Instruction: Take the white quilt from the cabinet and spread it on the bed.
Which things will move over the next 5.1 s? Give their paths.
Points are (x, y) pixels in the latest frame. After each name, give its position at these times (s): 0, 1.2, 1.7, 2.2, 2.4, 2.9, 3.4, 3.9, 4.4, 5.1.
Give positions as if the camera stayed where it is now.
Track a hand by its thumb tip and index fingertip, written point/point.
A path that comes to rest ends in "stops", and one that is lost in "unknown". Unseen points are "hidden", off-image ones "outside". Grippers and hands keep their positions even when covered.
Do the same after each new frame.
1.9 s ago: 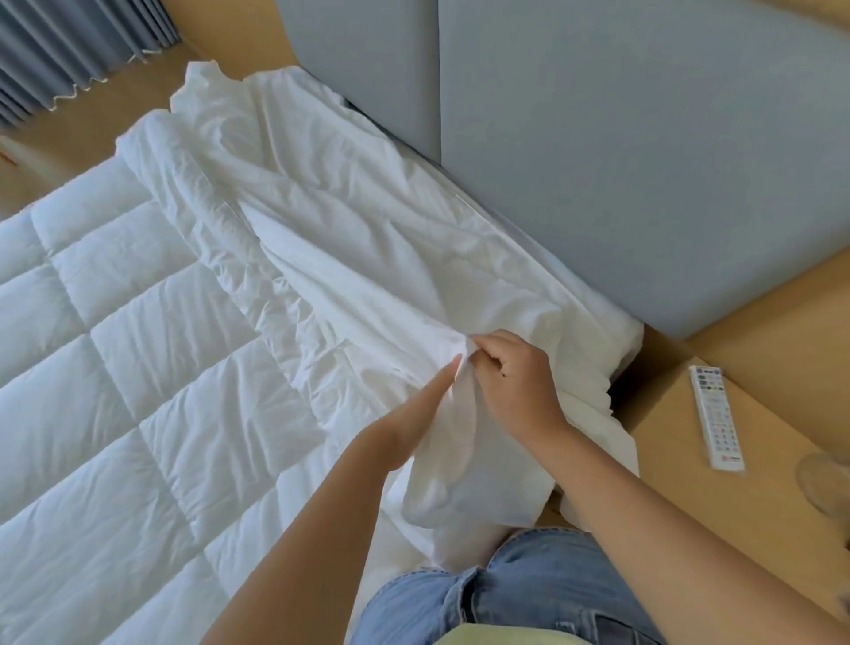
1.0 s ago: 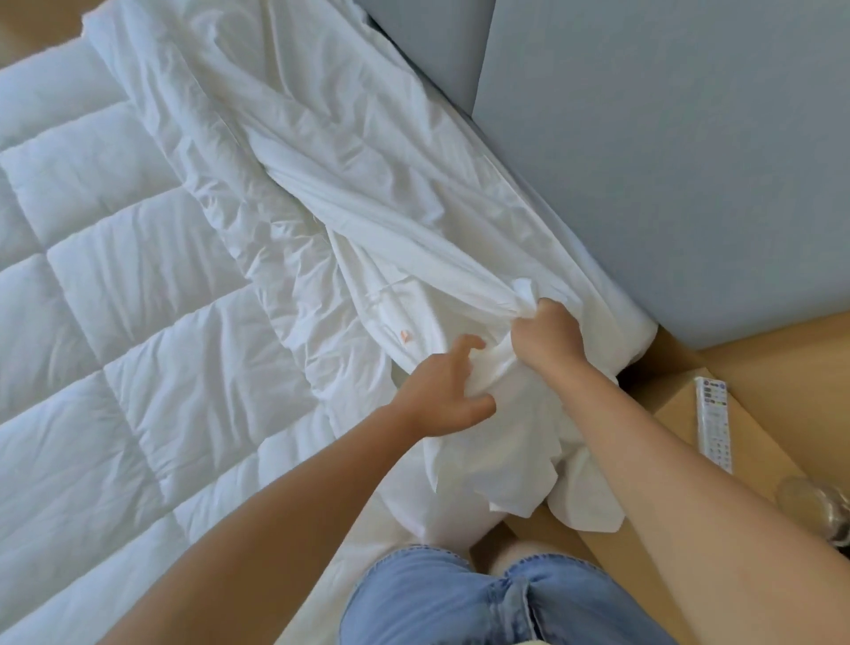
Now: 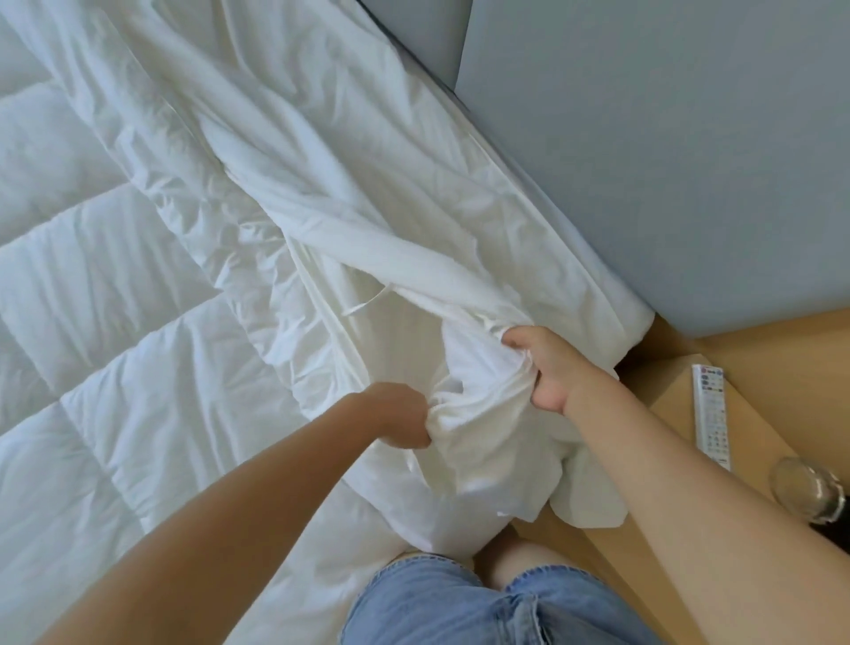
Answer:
white duvet cover: (385, 239) (479, 266) (502, 276) (462, 287) (473, 303) (416, 286) (419, 295) (395, 312) (401, 352) (300, 379)
left hand: (429, 438)/(415, 431) (543, 423)/(553, 422) (534, 356)/(558, 368) (483, 463)/(485, 456) (435, 498)/(467, 428) (426, 510)/(426, 459) (434, 496)/(423, 473) (352, 518)/(379, 464) (397, 510)/(390, 500) (413, 562)/(428, 507)
right hand: (491, 339)/(474, 337) (550, 392)/(544, 412) (586, 384)/(564, 362) (486, 503)/(470, 462) (504, 493)/(505, 463) (445, 495)/(439, 462) (455, 530)/(494, 546) (422, 432)/(415, 423) (428, 485)/(418, 484) (364, 427)/(355, 449)

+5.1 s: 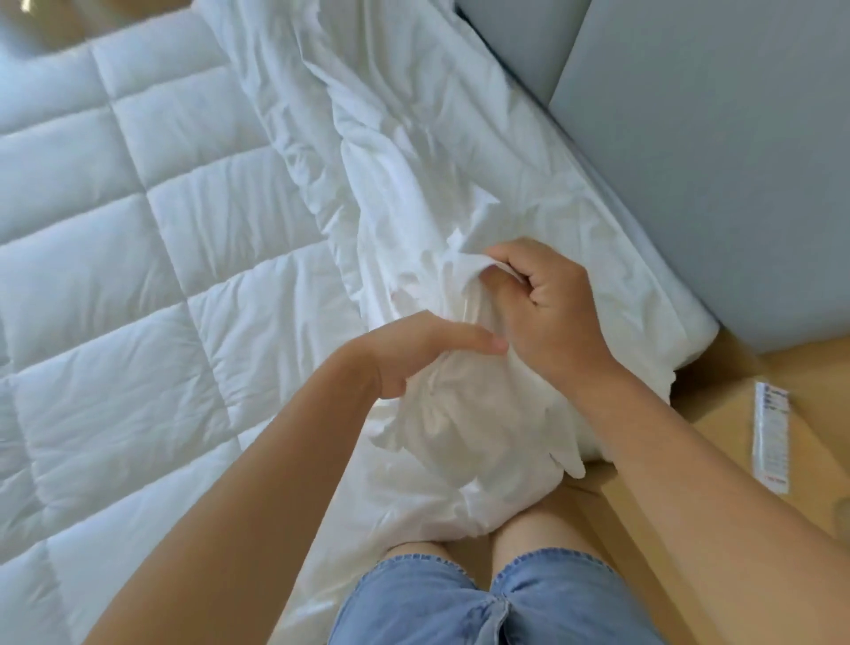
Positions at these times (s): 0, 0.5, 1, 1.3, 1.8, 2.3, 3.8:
white duvet cover: (452, 213) (505, 194) (533, 185) (526, 197) (532, 191) (543, 204) (524, 202)
left hand: (513, 359)/(518, 350) (536, 271)/(553, 294) (538, 302)/(526, 300) (542, 370)/(534, 344) (523, 286)/(528, 292) (543, 380)/(544, 384) (512, 285)/(528, 285)
right hand: (485, 265)/(475, 281) (507, 321)/(491, 308) (495, 332)/(495, 347) (531, 302)/(541, 319) (524, 322)/(523, 317) (549, 310)/(544, 322) (506, 316)/(490, 301)

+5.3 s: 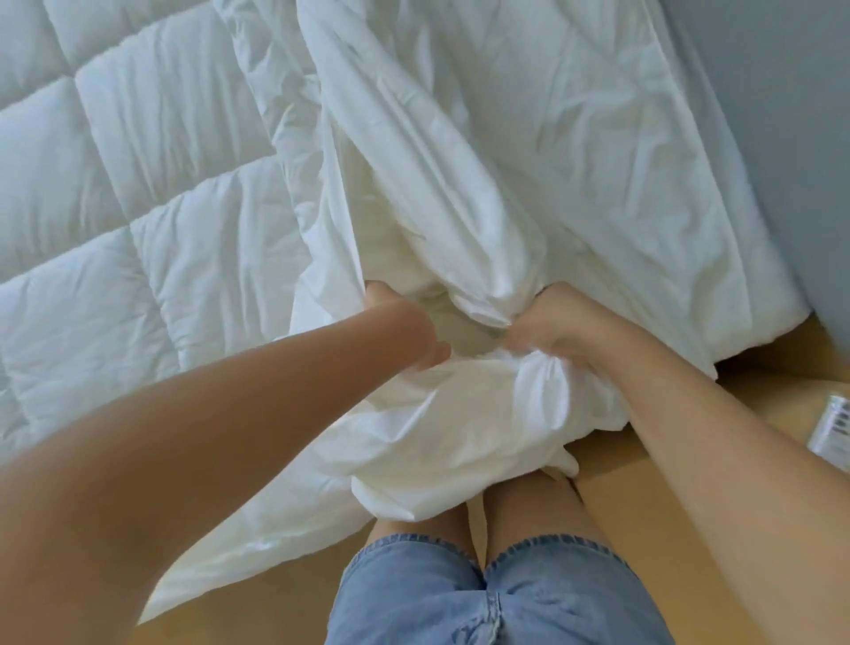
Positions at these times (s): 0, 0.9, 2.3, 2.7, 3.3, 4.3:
white duvet cover: (485, 213) (499, 207) hidden hidden (515, 191) (503, 203)
left hand: (441, 346)/(411, 333) (472, 379)/(472, 391) unknown
right hand: (508, 345)/(517, 339) (412, 401)/(435, 352) (558, 355)/(572, 301) unknown

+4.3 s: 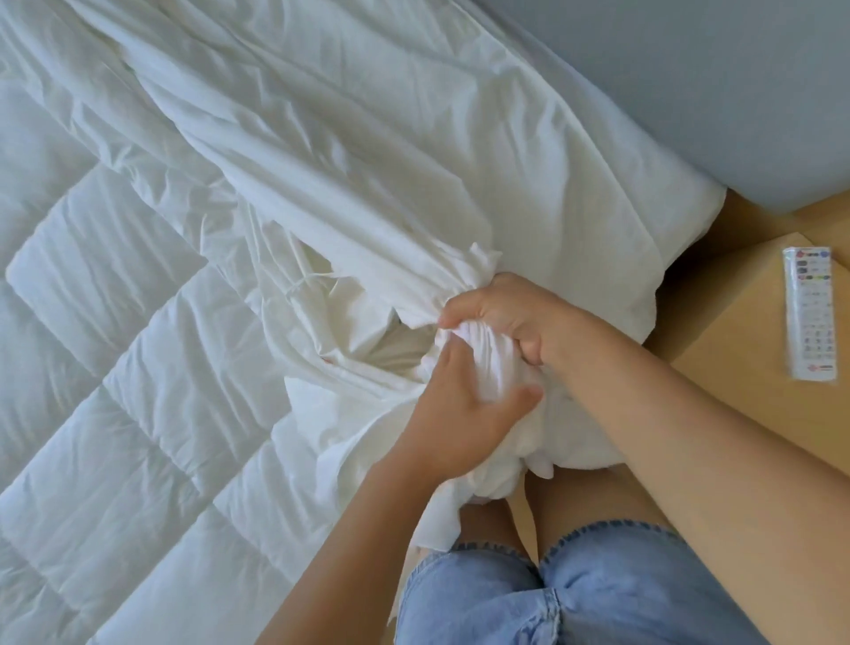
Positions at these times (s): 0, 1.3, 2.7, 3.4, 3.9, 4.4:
white duvet cover: (398, 219) (401, 214) (386, 229) (435, 180) (465, 137) (493, 151)
left hand: (534, 377)/(507, 359) (484, 294)/(488, 306) (465, 325)/(483, 342) (510, 304)/(526, 300) (528, 285)/(537, 283) (578, 287)/(564, 291)
right hand: (436, 329)/(442, 321) (508, 280)/(502, 278) (426, 397)/(428, 335) (524, 248)/(519, 261) (545, 230)/(553, 214) (617, 181)/(604, 189)

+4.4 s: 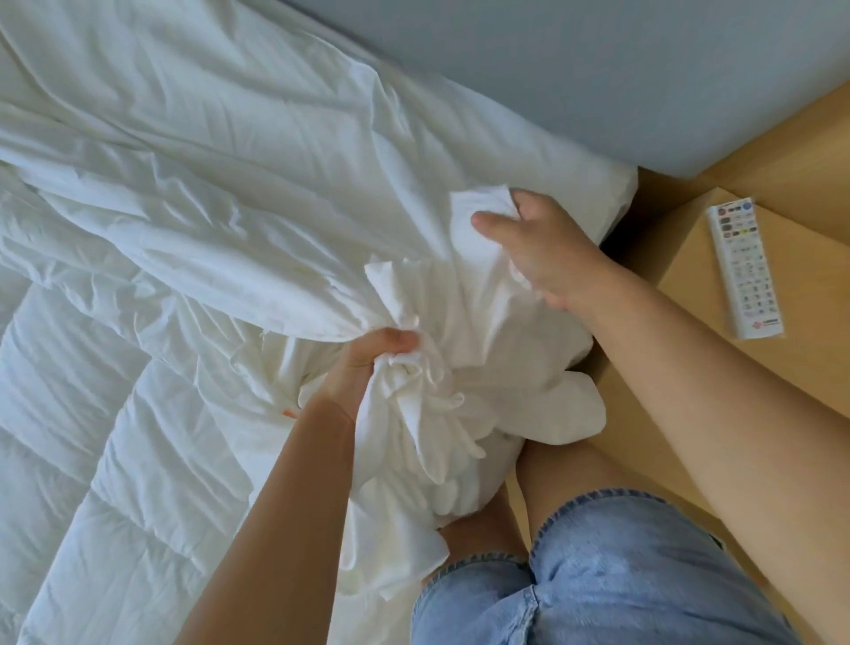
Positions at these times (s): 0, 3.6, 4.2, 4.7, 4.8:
white duvet cover: (325, 233) (313, 243) (324, 286) (313, 298) (309, 303)
left hand: (432, 353)/(425, 355) (381, 399)/(418, 357) (436, 427)/(434, 398) (419, 375)/(412, 372) (427, 383)/(425, 377)
right hand: (473, 217)/(468, 223) (448, 376)/(480, 393) (479, 327)/(505, 351) (424, 397)/(412, 410) (437, 390)/(432, 412)

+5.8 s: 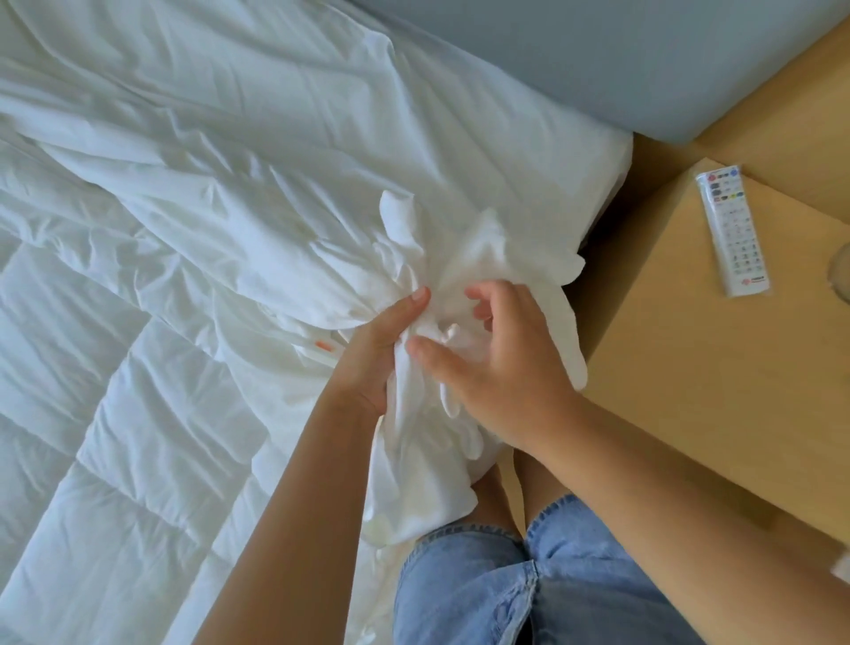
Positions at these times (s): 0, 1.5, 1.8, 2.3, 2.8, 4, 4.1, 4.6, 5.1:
white duvet cover: (325, 233) (386, 218) (386, 212) (382, 218) (386, 219) (380, 210) (382, 206) (390, 207) (395, 208)
left hand: (431, 288)/(465, 292) (487, 361)/(509, 346) (497, 323)/(513, 311) (473, 334)/(486, 322) (487, 316)/(509, 310) (494, 294)/(503, 314) (495, 304)/(510, 313) (494, 312)/(508, 308) (490, 305)/(498, 290)
right hand: (403, 335)/(455, 278) (552, 295)/(548, 295) (535, 313)/(531, 337) (532, 314)/(503, 293) (501, 307)/(494, 313) (454, 364)/(471, 322) (459, 355)/(491, 308) (502, 303)/(525, 315) (545, 249)/(539, 270)

